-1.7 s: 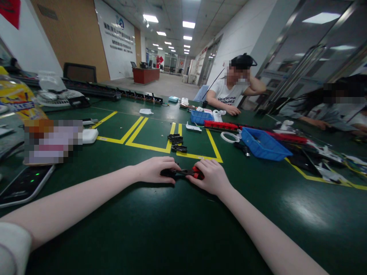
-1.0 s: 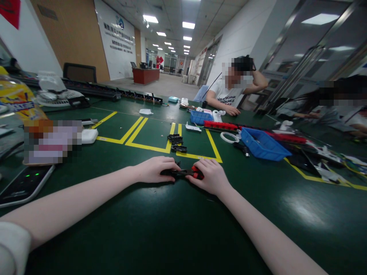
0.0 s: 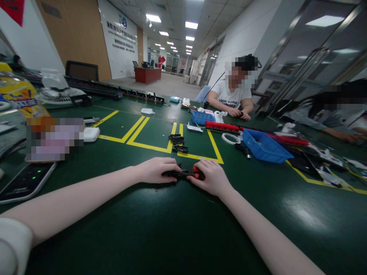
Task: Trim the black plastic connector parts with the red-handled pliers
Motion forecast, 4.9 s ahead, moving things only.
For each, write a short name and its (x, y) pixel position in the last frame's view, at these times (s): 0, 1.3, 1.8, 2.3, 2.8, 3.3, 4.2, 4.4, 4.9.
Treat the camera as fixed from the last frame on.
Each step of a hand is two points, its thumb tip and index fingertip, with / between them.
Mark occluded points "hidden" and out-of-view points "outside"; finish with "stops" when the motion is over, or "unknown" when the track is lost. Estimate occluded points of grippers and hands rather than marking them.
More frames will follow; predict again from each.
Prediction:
left hand: (174, 180)/(181, 173) (175, 180)/(180, 173) (175, 180)/(180, 172) (174, 172)/(174, 173) (175, 171)/(173, 171) (177, 174)/(178, 174) (173, 173)/(176, 173) stops

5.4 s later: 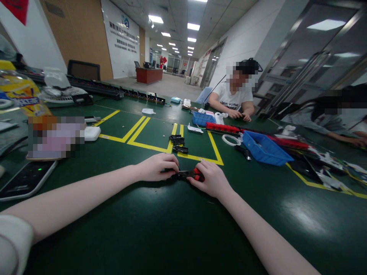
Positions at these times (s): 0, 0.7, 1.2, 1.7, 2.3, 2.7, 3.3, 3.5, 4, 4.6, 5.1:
left hand: (174, 172)/(178, 174) (175, 179)/(183, 172) (176, 179)/(185, 172) (176, 179)/(184, 171) (176, 179)/(181, 172) (177, 177)/(181, 171) (177, 178)/(178, 173) stops

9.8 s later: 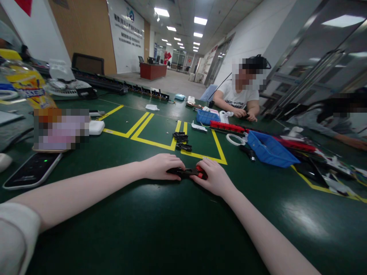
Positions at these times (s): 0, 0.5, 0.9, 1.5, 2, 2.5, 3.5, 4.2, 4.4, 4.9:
black plastic connector part: (178, 172) (178, 172) (178, 172) (177, 171) (177, 170) (176, 166) stops

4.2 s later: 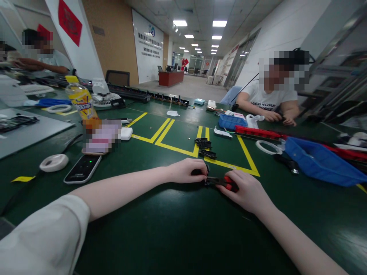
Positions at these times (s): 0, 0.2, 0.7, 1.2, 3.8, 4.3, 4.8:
right hand: (219, 185)/(226, 182) (219, 184)/(225, 181) (219, 185)/(224, 179) (219, 187)/(227, 185) (224, 192)/(227, 174) (225, 191)/(227, 174) (226, 189)/(230, 178)

